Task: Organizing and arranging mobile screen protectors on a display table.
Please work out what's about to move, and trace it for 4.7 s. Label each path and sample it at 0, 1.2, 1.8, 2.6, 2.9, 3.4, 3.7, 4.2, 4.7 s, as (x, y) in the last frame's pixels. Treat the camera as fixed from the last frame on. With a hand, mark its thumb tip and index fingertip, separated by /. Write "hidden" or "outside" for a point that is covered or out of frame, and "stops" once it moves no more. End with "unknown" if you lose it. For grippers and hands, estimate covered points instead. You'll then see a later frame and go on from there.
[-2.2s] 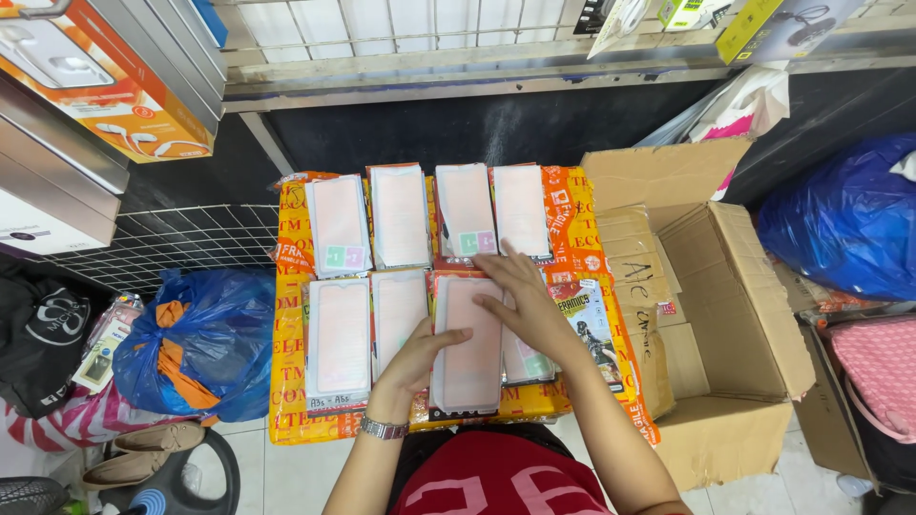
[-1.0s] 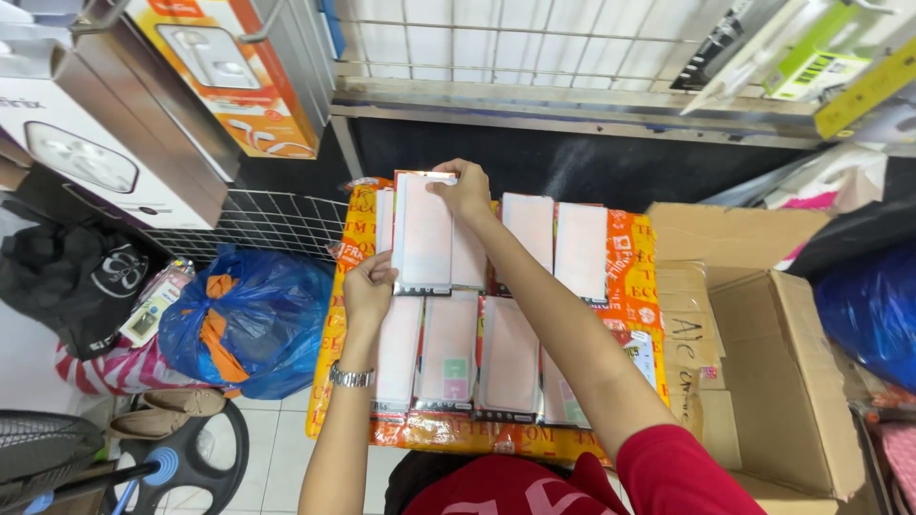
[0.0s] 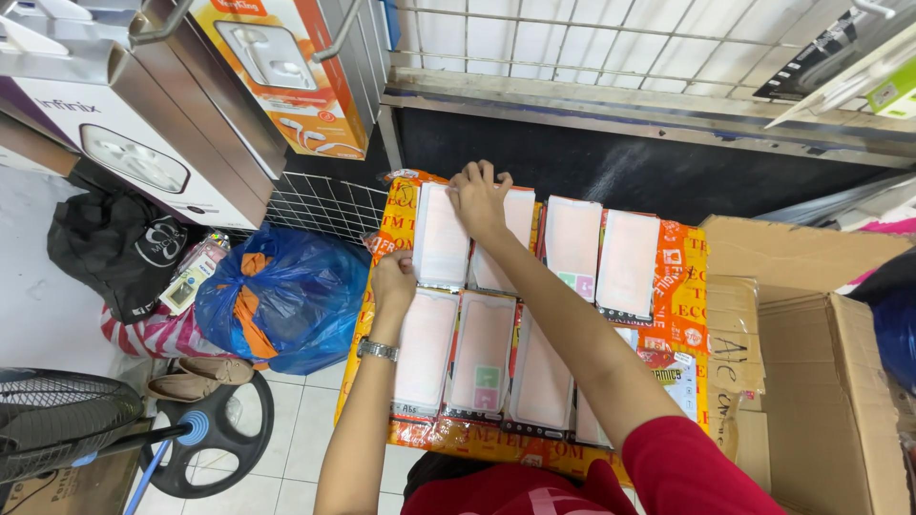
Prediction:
red Ceramics package: (673, 391) (692, 426) (753, 409) (589, 404) (563, 419) (554, 388) (560, 380) (549, 376) (556, 354)
left hand: (405, 262)/(409, 253) (697, 379)/(704, 370) (762, 350)/(767, 324) (579, 336)/(654, 381) (575, 349)/(603, 365) (535, 347)/(586, 375) (553, 348)/(611, 369) (530, 355)/(562, 360) (589, 422)/(568, 314)
right hand: (449, 192)/(453, 185) (670, 478)/(756, 468) (726, 475)/(841, 478) (676, 360)/(658, 314) (658, 362)/(626, 353) (624, 344)/(618, 318) (637, 374)/(639, 326) (660, 350)/(659, 310) (654, 367)/(664, 329)

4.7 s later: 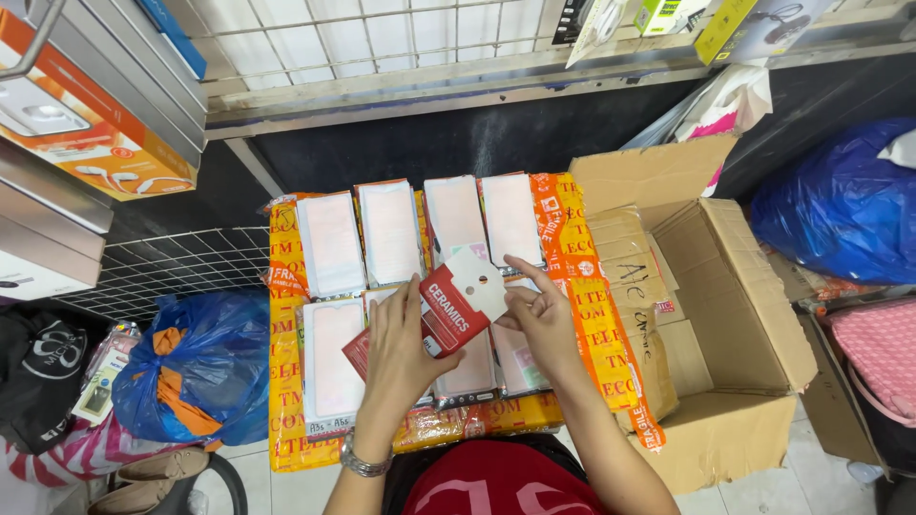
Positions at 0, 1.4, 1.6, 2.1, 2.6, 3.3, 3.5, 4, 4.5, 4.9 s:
red Ceramics package: (437, 318) (432, 324) (437, 330) (405, 298) (457, 403) (458, 429) (483, 406) (457, 294) (455, 259) (460, 266)
tan 100D screen protector: hidden (497, 271) (504, 273) (530, 267) (458, 329) (461, 354) (481, 336) (456, 233) (448, 206) (451, 216)
left hand: (467, 364)/(417, 275) (458, 360)/(417, 289) (467, 360)/(424, 292) (435, 320)/(373, 279) (417, 307)/(458, 303) (455, 350)/(463, 337) (468, 355)/(476, 344) (435, 265)/(428, 252) (425, 237)/(425, 215) (430, 246)/(434, 233)
right hand: (508, 295)/(507, 259) (569, 258)/(530, 259) (517, 282)/(508, 275) (553, 263)/(544, 253) (468, 317)/(483, 287) (485, 308)/(478, 287) (502, 291)/(496, 277) (475, 190)/(477, 177) (462, 169)/(468, 153) (462, 182)/(468, 169)

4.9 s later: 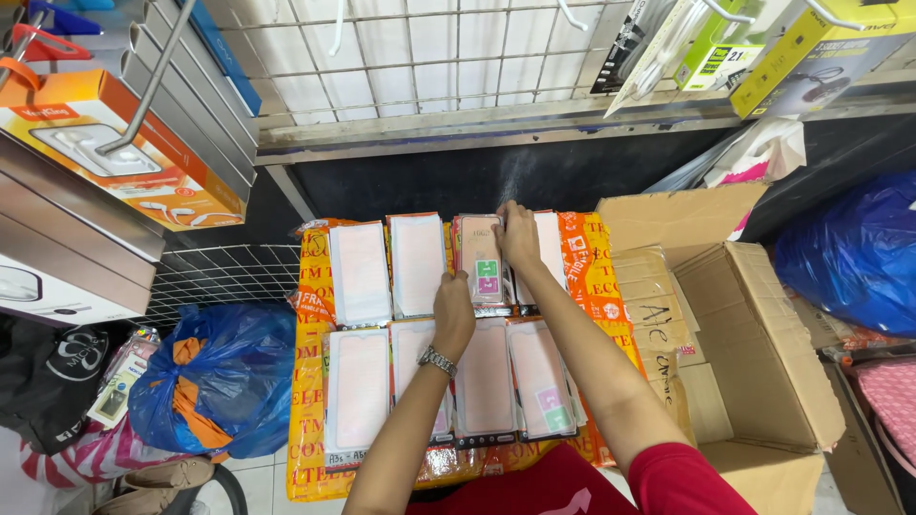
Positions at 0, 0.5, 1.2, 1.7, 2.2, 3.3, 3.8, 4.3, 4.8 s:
pink screen protector with stickers: (541, 378) (541, 378) (541, 378) (541, 378) (541, 378) (571, 358) (511, 373) (523, 354) (546, 334)
red Ceramics package: hidden hidden hidden hidden hidden (535, 352) (474, 364) (484, 341) (486, 330)
left hand: (459, 288)/(464, 276) (453, 290)/(457, 275) (390, 449)/(359, 432) (332, 448)/(309, 425) (463, 429)/(420, 385) (531, 426)/(512, 379) (466, 407)/(448, 375) (461, 416)/(449, 367) (451, 382)/(474, 344)
right hand: (494, 226)/(501, 214) (534, 214)/(532, 208) (590, 380)/(589, 362) (615, 382)/(617, 358) (581, 362)/(588, 344) (594, 302)/(590, 290) (540, 320)/(543, 303) (538, 332)/(529, 321) (577, 311)/(554, 310)

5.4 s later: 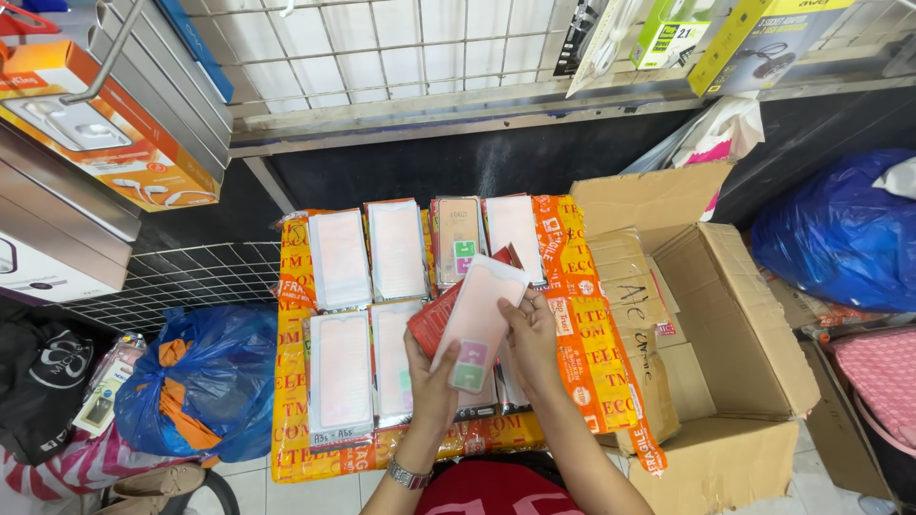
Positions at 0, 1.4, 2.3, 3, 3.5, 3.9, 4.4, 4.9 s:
pink screen protector with stickers: (478, 325) (464, 348) (532, 268) (507, 291) (503, 292) (508, 293) hidden hidden
red Ceramics package: (439, 316) (436, 315) (440, 337) (444, 335) (448, 338) stops
left hand: (455, 344)/(423, 312) (428, 355)/(386, 328) (411, 354)/(382, 334) (403, 351)/(385, 331) (411, 358)/(389, 337) (424, 359)/(402, 337) (413, 363)/(392, 337) (410, 356)/(390, 332)
right hand: (509, 301)/(515, 289) (504, 319)/(504, 298) (584, 233)/(588, 227) (530, 279)/(534, 269) (519, 293)/(518, 283) (513, 296)/(513, 282) (512, 305)/(519, 266) (514, 310)/(526, 315)

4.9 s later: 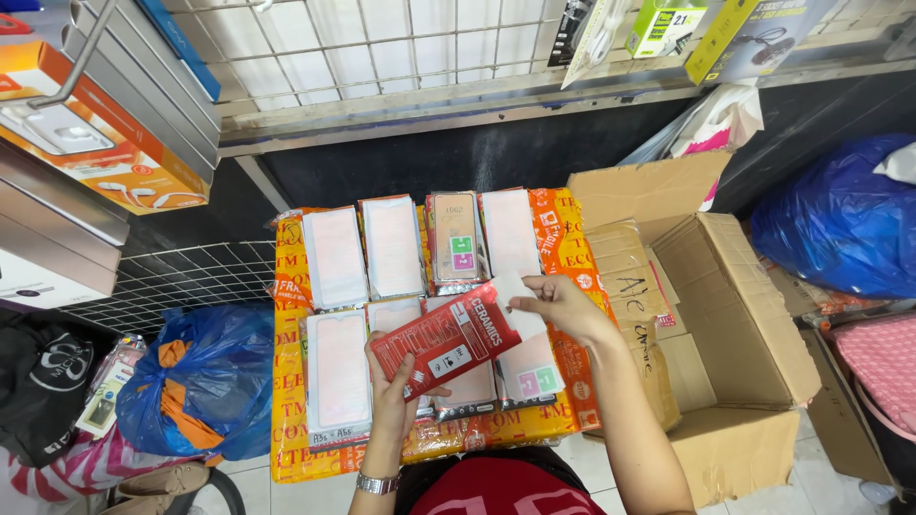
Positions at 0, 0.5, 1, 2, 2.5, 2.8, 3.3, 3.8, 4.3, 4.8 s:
red Ceramics package: (448, 338) (442, 335) (449, 332) (430, 340) (433, 350) (436, 350) (459, 325) (576, 310) (608, 333) (604, 327)
left hand: (407, 354)/(386, 330) (410, 353)/(393, 324) (419, 355)/(403, 323) (493, 361)/(468, 290) (494, 373)/(477, 301) (495, 373)/(478, 302) (501, 352)/(480, 289) (523, 299)/(525, 273) (611, 414)/(611, 368) (596, 415)/(597, 389)
right hand: (511, 304)/(523, 309) (508, 304)/(500, 283) (498, 313)/(491, 284) (488, 323)/(477, 290) (495, 333)/(483, 298) (495, 336)/(485, 307) (512, 308)/(498, 304) (587, 322)/(584, 301) (616, 339)/(624, 326) (608, 331)/(622, 316)

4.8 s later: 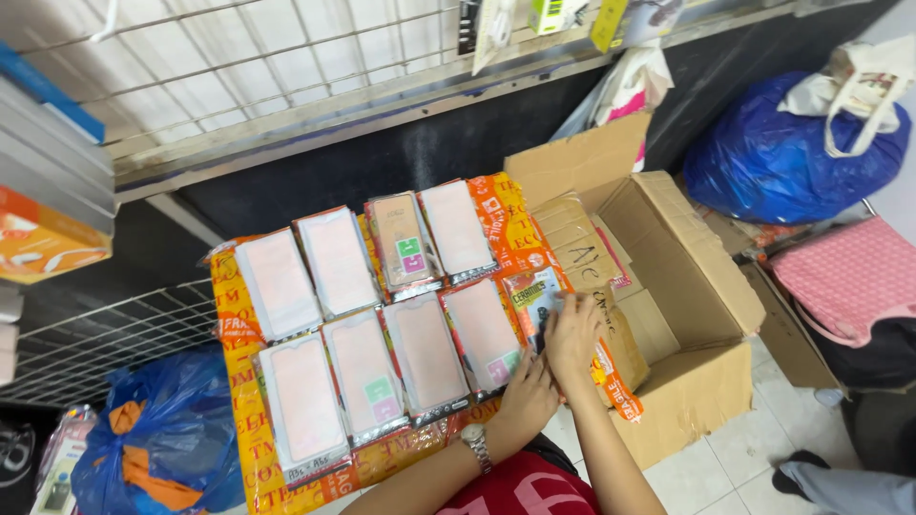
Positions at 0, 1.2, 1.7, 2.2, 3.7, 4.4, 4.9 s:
red Ceramics package: (542, 313) (493, 350) stops
pink screen protector with stickers: (485, 335) (471, 309) (399, 355) (407, 318) (416, 395) (362, 284) (360, 304)
red Ceramics package: hidden (447, 302) (372, 357) (346, 355) (377, 407) (399, 416) (394, 416)
left hand: (557, 397)/(554, 371) (444, 377)/(433, 329) (375, 387)/(358, 350) (328, 380)/(325, 349) (312, 323)/(366, 310) (315, 321)/(395, 304) (315, 319)/(391, 300)
right hand: (552, 314)/(562, 297) (484, 266)/(483, 247) (407, 309)/(407, 293) (424, 288)/(412, 275) (409, 375)/(400, 364) (391, 252)/(391, 227) (380, 283)/(375, 259)

